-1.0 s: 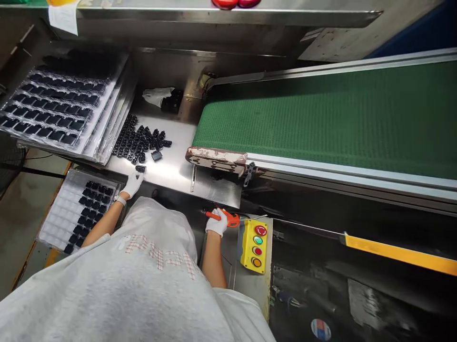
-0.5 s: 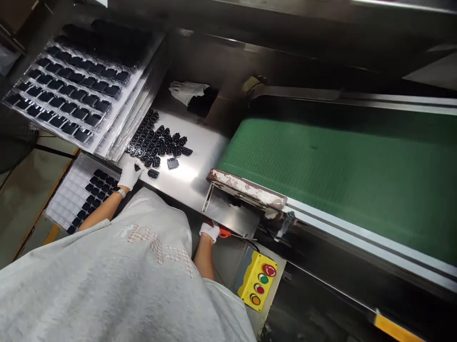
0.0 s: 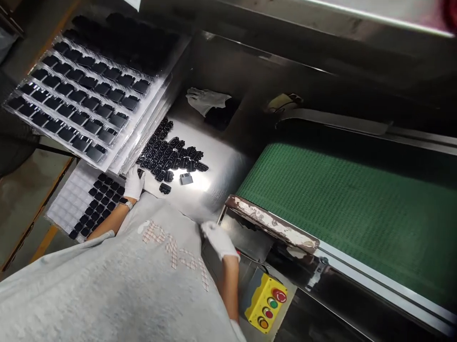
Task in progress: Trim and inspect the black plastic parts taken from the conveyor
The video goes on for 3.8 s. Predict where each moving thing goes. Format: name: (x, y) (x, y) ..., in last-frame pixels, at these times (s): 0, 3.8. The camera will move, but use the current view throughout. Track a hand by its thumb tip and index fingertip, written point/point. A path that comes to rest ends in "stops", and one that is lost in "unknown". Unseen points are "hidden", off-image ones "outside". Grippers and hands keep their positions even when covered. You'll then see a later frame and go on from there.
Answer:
square glossy black plastic part: (186, 179) (207, 216)
left hand: (143, 173)/(138, 165) (221, 238)/(231, 201)

